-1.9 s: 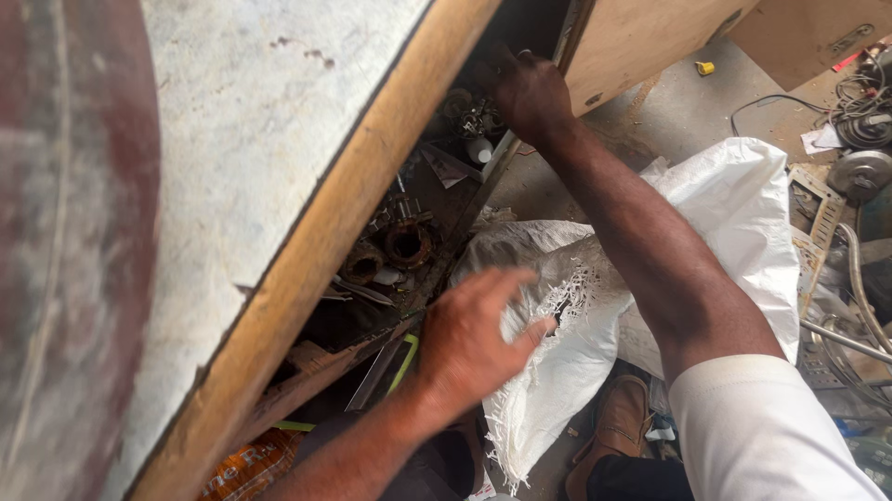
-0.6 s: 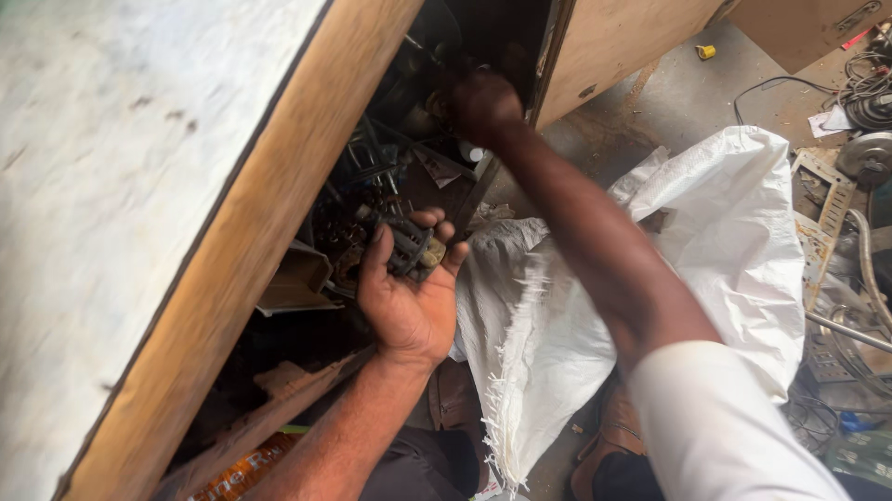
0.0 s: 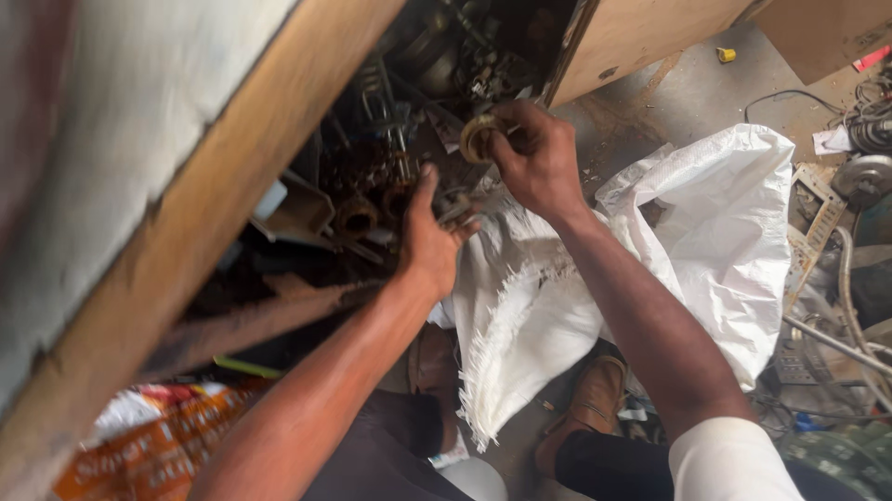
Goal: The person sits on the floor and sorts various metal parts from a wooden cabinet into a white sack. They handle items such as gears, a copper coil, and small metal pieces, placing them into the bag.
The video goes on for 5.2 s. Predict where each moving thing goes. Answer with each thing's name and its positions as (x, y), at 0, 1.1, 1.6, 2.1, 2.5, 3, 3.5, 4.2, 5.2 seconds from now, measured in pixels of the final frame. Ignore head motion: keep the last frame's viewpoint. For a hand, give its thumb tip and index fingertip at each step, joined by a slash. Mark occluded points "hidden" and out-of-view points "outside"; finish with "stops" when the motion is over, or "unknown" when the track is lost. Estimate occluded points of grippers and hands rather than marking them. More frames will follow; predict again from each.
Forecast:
dark metal valve fitting: (452, 209) (469, 202) (464, 192) (459, 193) (439, 193) (457, 244) (504, 309) (501, 287) (585, 345)
bell-shaped brass piece: (481, 138) (476, 218) (469, 209) (464, 210) (448, 213) (463, 273) (499, 344) (496, 313) (586, 375)
round grey metal part: hidden hidden hidden hidden (509, 79) (524, 252) (602, 330) (582, 324) (601, 349)
small brass fitting: hidden hidden hidden hidden (470, 206) (495, 259) (539, 348) (530, 316) (554, 325)
left hand: (427, 167)/(458, 178) (448, 201)/(473, 184) (439, 184)/(471, 175) (432, 190)/(465, 174) (412, 193)/(447, 176) (417, 240)/(469, 224) (466, 286)/(533, 304) (469, 266)/(524, 276) (566, 348)/(598, 327)
right hand: (496, 133)/(496, 112) (505, 49)/(528, 46) (524, 58)/(516, 46) (505, 57)/(504, 41) (496, 89)/(492, 74) (528, 276)/(550, 209) (665, 339)/(628, 288) (674, 346)/(622, 284) (652, 334)/(620, 321)

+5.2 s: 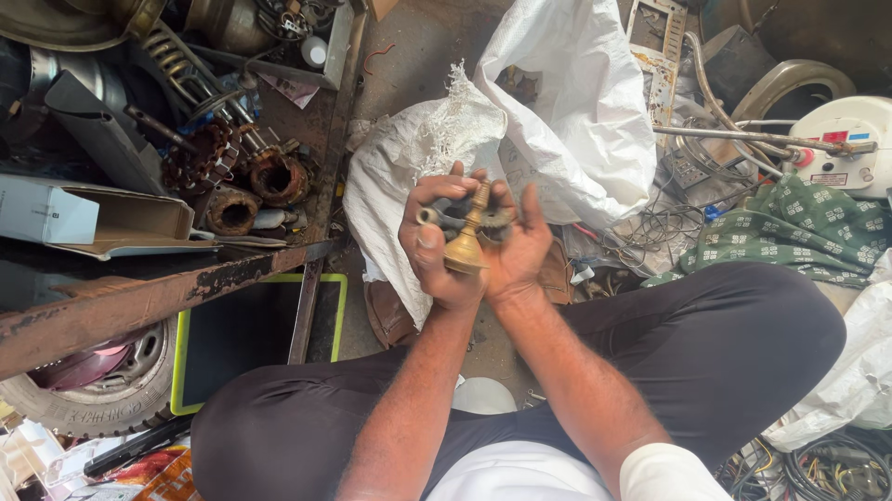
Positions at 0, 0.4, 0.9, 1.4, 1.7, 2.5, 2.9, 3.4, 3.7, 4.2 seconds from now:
white woven sack with frayed rim: (411, 167) (411, 167) (411, 167) (411, 167) (411, 167) (411, 167) (411, 167) (411, 167) (411, 167) (410, 195)
dark metal valve fitting: (453, 218) (403, 202) (429, 190) (421, 196) (428, 185) (438, 168) (365, 173) (306, 193) (385, 172) (481, 242)
bell-shaped brass piece: (467, 245) (413, 232) (431, 220) (418, 232) (428, 214) (460, 181) (546, 96) (609, 70) hidden hidden
round grey metal part: (502, 220) (546, 149) hidden hidden hidden hidden hidden hidden hidden hidden
small brass fitting: (429, 218) (438, 217) (464, 212) (456, 219) (462, 208) hidden hidden hidden hidden hidden
left hand: (430, 230)/(463, 197) (356, 205)/(410, 181) (394, 179)/(445, 172) (380, 189)/(438, 176) (393, 178)/(443, 166) (416, 174)/(456, 154) (329, 171)/(351, 142) (258, 197)/(295, 159) (357, 187)/(366, 143) (464, 283)/(438, 250)
right hand: (539, 183)/(503, 186) (605, 127)/(557, 109) (636, 60)/(631, 29) (492, 184)/(478, 161) (573, 91)/(578, 44) (475, 218)/(450, 159) (543, 136)/(541, 66) (605, 98)/(595, 24) (569, 116)/(568, 63) (478, 253)/(456, 203)

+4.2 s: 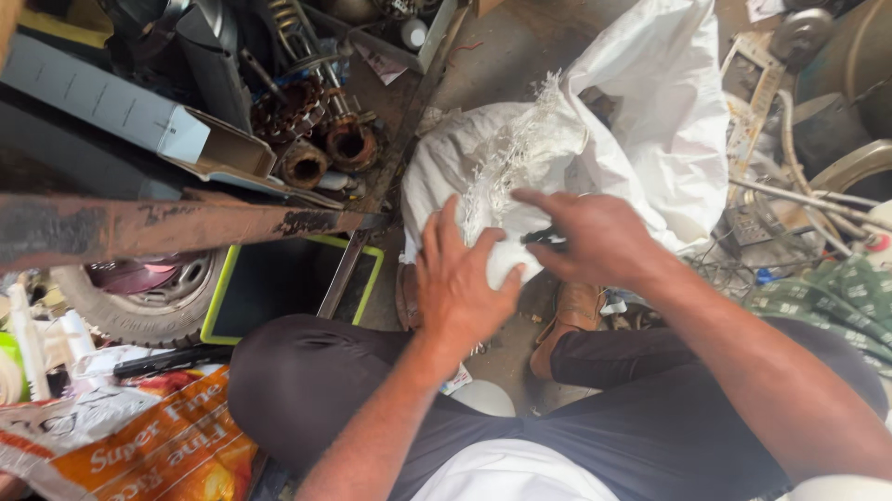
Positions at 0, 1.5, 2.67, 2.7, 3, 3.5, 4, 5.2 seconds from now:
white woven sack with frayed rim: (491, 174) (512, 180) (548, 196) (546, 195) (531, 191) (526, 196) (539, 198) (546, 224)
dark metal valve fitting: (541, 237) hidden (506, 235) (500, 225) hidden hidden hidden hidden
left hand: (516, 273)/(498, 235) (464, 255)/(454, 198) (454, 281)/(464, 223) (451, 281)/(461, 225) (453, 282)/(468, 228) (460, 275)/(470, 227) (449, 273)/(455, 216) (448, 271)/(461, 207)
right hand: (536, 247)/(525, 194) (551, 273)/(528, 242) (510, 253)/(494, 238) (505, 245)/(494, 233) (509, 230)/(506, 222) (486, 229)/(487, 216) (510, 250)/(503, 237) (691, 122)/(670, 117)

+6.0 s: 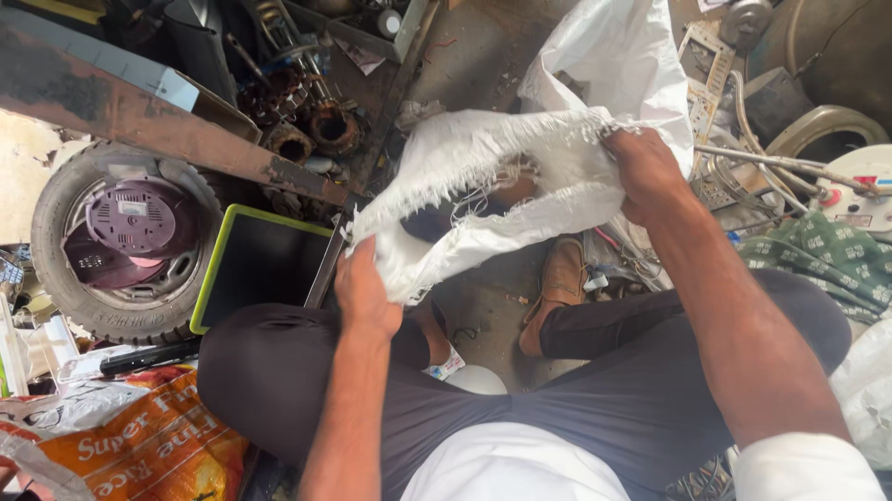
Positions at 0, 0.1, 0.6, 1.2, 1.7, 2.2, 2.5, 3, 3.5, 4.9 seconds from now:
white woven sack with frayed rim: (481, 195) (492, 198) (488, 215) (490, 207) (495, 211) (468, 232) (465, 222) (485, 211) (528, 198) (482, 211)
left hand: (366, 237)/(372, 228) (361, 250)/(376, 232) (374, 253)/(347, 241) (422, 255)/(390, 239) (378, 216)/(366, 206) (406, 216)/(392, 210) (396, 222)/(384, 218) (345, 239)/(362, 223) (501, 174)/(503, 143) (491, 302)/(475, 290)
right hand: (604, 129)/(588, 134) (615, 128)/(595, 124) (612, 145)/(623, 105) (535, 100)/(534, 96) (503, 316)/(487, 289) (508, 327)/(521, 299) (537, 238)/(529, 210) (652, 116)/(626, 113) (582, 180)/(643, 171) (584, 210)/(564, 199)

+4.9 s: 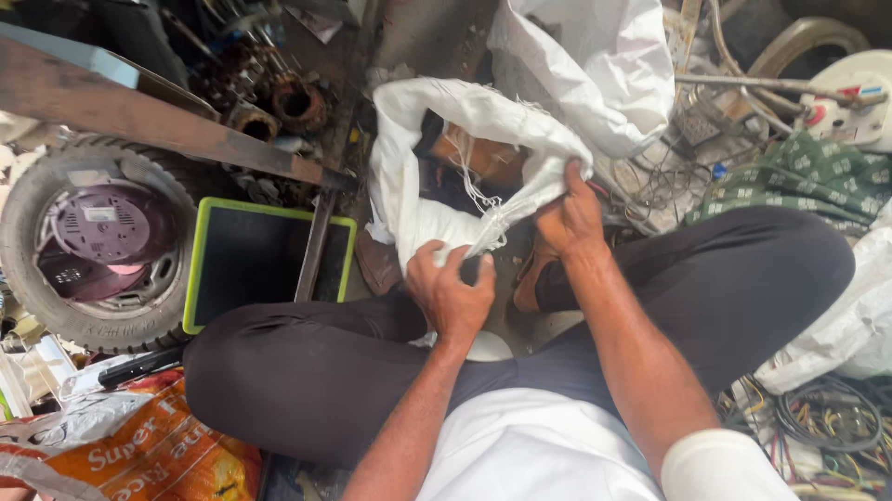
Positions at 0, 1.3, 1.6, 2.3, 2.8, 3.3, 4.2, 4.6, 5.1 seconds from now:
white woven sack with frayed rim: (467, 174) (461, 166) (468, 185) (455, 163) (457, 179) (447, 173) (447, 173) (455, 174) (459, 176)
left hand: (486, 267)/(467, 257) (353, 215)/(369, 191) (378, 205)/(394, 190) (431, 169)/(373, 156) (340, 161)/(360, 157) (403, 227)/(403, 226) (372, 212)/(384, 194) (360, 222)/(370, 222) (475, 115)/(480, 98)
right hand: (573, 161)/(551, 153) (592, 164)/(604, 142) (418, 151)/(414, 137) (464, 95)/(481, 76) (529, 84)/(513, 84) (549, 166)/(543, 165) (518, 155)/(502, 160) (576, 158)/(578, 156) (534, 146)/(541, 139)

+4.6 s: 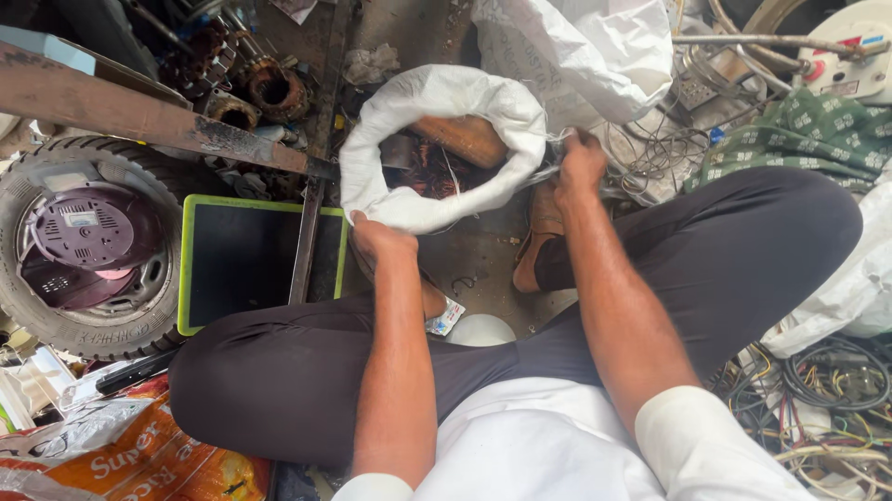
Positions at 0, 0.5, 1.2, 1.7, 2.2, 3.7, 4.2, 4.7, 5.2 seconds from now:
white woven sack with frayed rim: (443, 150) (446, 152) (456, 134) (448, 146) (448, 137) (454, 138) (454, 130) (437, 103) (438, 112)
copper coil block: (463, 138) (463, 138) (463, 138) (463, 138) (463, 138) (441, 117) (447, 102) (420, 109) (469, 124)
left hand: (347, 208)/(360, 208) (458, 84)/(462, 65) (443, 60)/(418, 10) (393, 111)/(334, 102) (368, 193)/(381, 177) (371, 184)/(352, 180) (410, 51)/(409, 52) (374, 21)/(378, 12) (443, 150)/(439, 86)
right hand: (570, 124)/(572, 121) (524, 114)/(532, 105) (527, 149)/(531, 146) (567, 147)/(570, 148) (549, 157)/(539, 150) (445, 153)/(457, 78) (448, 146)/(459, 72) (442, 157)/(443, 81) (445, 104)/(453, 81)

